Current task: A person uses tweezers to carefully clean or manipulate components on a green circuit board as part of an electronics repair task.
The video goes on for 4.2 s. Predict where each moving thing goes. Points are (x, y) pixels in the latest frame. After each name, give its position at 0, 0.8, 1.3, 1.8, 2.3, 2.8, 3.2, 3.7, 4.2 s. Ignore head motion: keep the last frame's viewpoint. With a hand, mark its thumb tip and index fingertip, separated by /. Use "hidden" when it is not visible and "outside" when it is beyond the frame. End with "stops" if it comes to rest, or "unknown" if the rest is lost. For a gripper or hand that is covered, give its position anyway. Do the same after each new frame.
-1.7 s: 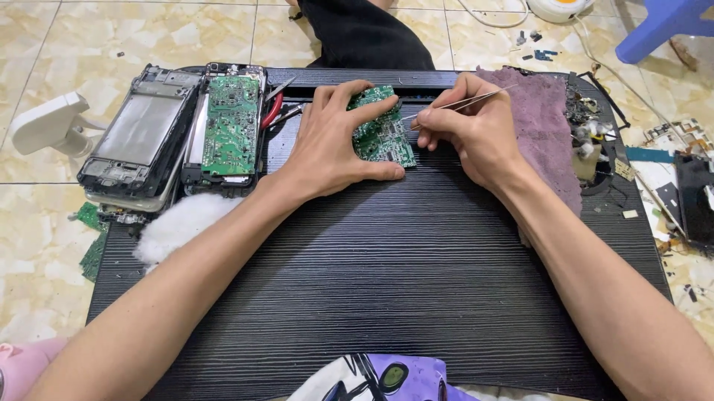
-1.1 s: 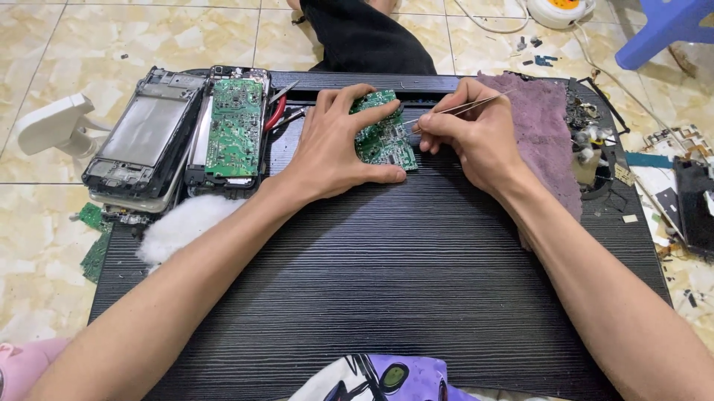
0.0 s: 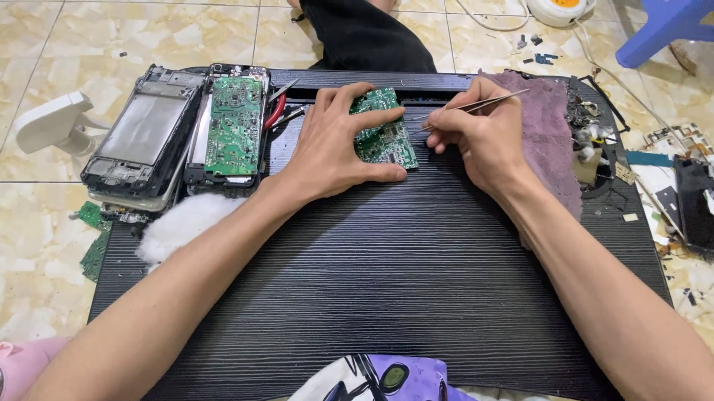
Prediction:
left hand: (408, 176)/(404, 110) (409, 177)/(404, 112) (409, 177)/(403, 114) (409, 175)/(404, 111) (407, 175)/(404, 112) (408, 176)/(403, 111) (408, 177)/(391, 86) (401, 179)/(391, 82) (402, 178)/(387, 78)

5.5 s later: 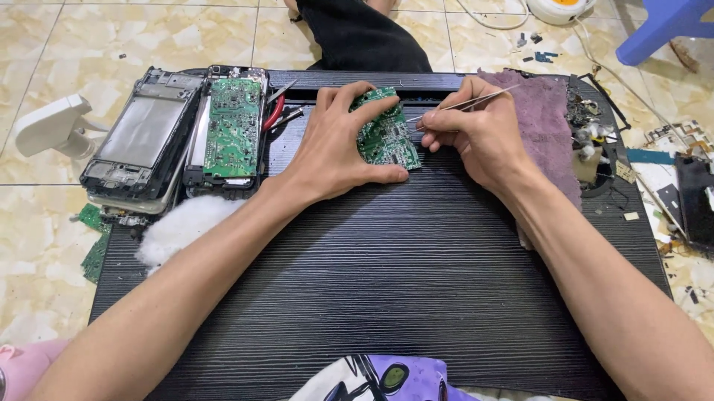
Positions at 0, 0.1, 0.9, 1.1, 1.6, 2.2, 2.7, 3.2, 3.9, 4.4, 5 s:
metal tweezers: (462, 105) (464, 104) (463, 104) (453, 109) (463, 102) (458, 107) (465, 121) (461, 108) (451, 151) (464, 119) (462, 118)
right hand: (430, 115)/(453, 109) (432, 114)/(454, 106) (427, 117)/(453, 110) (421, 122)/(446, 115) (431, 114)/(455, 108) (424, 122)/(451, 113) (422, 137)/(451, 128) (422, 123)/(447, 117) (410, 145)/(426, 154) (421, 129)/(448, 124) (418, 128)/(442, 122)

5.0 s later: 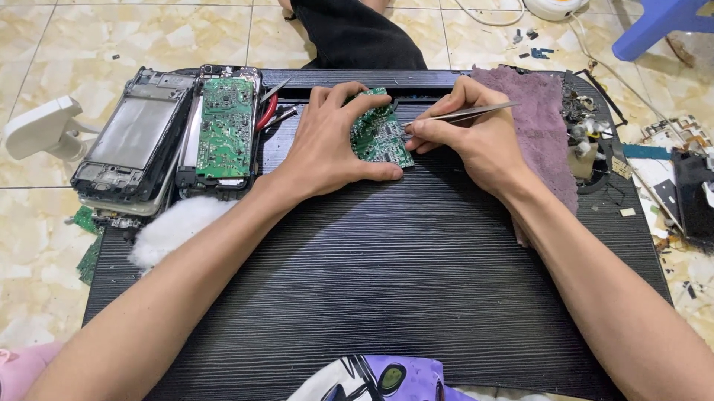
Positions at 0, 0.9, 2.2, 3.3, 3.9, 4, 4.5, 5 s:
metal tweezers: (457, 114) (448, 135) (453, 112) (459, 108) (459, 109) (457, 109) (462, 106) (465, 106)
right hand: (413, 124)/(437, 118) (398, 148)/(416, 138) (415, 125)/(428, 114) (416, 114)/(431, 110) (414, 115)/(432, 111) (414, 115)/(430, 113) (417, 110)/(435, 110) (422, 108)/(440, 110)

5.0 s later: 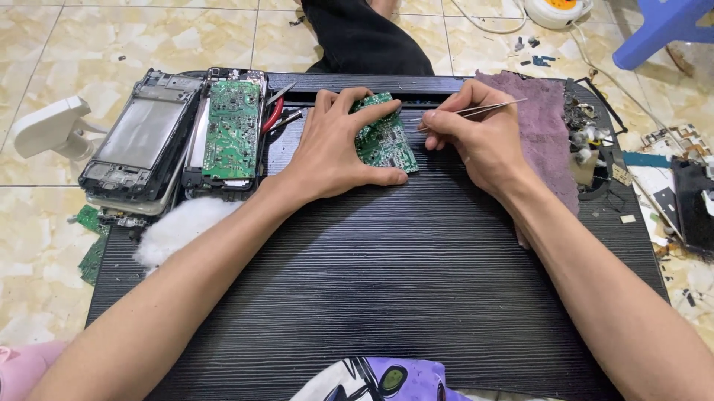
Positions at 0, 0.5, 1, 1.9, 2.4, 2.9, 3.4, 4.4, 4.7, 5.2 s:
green circuit board: (383, 134) (382, 134) (382, 133) (360, 100) (378, 103) (357, 106) (371, 107) (324, 90) (308, 82) (309, 81)
metal tweezers: (469, 111) (465, 113) (459, 115) (472, 106) (469, 108) (469, 107) (471, 107) (407, 253) (359, 213) (382, 156)
purple cleaning cloth: (537, 146) (537, 146) (537, 146) (537, 146) (537, 146) (537, 146) (537, 146) (448, 213) (407, 181) (437, 171)
left hand: (404, 180)/(398, 104) (406, 180)/(398, 104) (406, 179)/(398, 103) (372, 102)/(399, 66) (371, 107)/(380, 96) (367, 132)/(383, 118) (363, 124)/(382, 107) (340, 93)/(335, 62) (324, 78)/(311, 50) (323, 79)/(317, 49)
right hand: (426, 112)/(444, 115) (422, 115)/(441, 117) (412, 123)/(432, 122) (435, 106)/(450, 106) (431, 108)/(448, 111) (431, 109)/(446, 108) (432, 106)/(449, 108) (386, 252)/(367, 242) (347, 216)/(323, 194) (368, 156)/(360, 123)

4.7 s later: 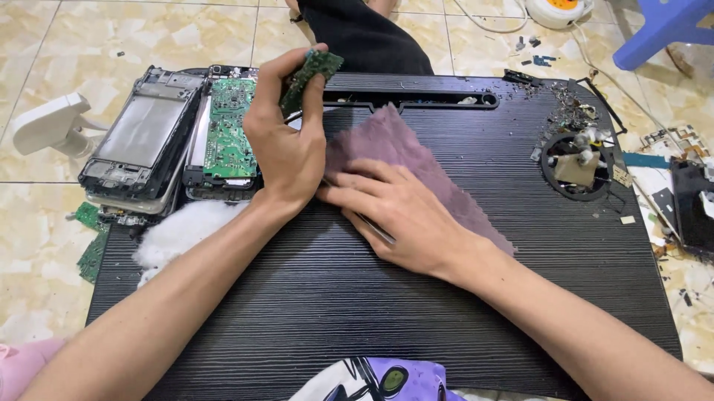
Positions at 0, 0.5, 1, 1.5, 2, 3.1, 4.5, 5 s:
green circuit board: (309, 81) (310, 80) (328, 86) (331, 86) (335, 89) (372, 131) (389, 150) (389, 151)
metal tweezers: (359, 213) (382, 156) (479, 148) (428, 155) (504, 144) (449, 153) (451, 117) (469, 109)
purple cleaning cloth: (407, 180) (437, 171) (515, 187) (468, 163) (540, 167) (547, 159) stops
left hand: (325, 77)/(313, 50) (324, 79)/(319, 48) (342, 87)/(337, 56) (345, 86)/(341, 57) (336, 84)/(318, 52) (370, 115)/(356, 87) (421, 187)/(398, 98) (420, 190)/(399, 102)
right hand: (347, 215)/(323, 193) (369, 156)/(361, 123) (464, 148)/(465, 117) (411, 151)/(400, 120) (493, 132)/(496, 104) (429, 154)/(415, 122) (424, 115)/(425, 97) (438, 117)/(440, 104)

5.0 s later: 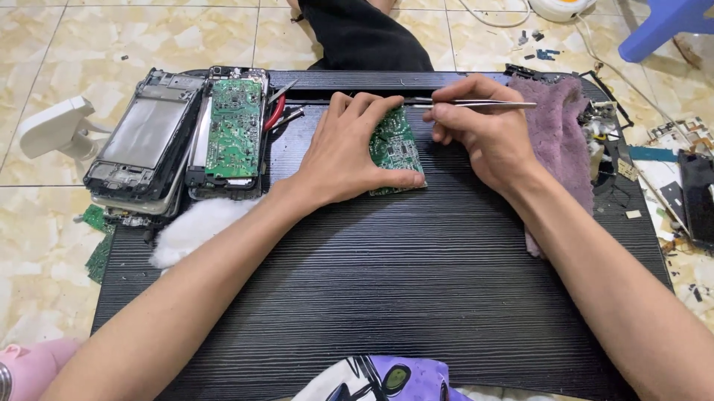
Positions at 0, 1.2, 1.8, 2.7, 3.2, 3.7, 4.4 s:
metal tweezers: (471, 104) (466, 114) (462, 118) stops
right hand: (439, 112)/(441, 98) (428, 126)/(445, 118) (423, 134)/(441, 127) (424, 137)/(448, 128) (421, 138)/(444, 132) (418, 141)/(443, 136) (415, 136)/(435, 128)

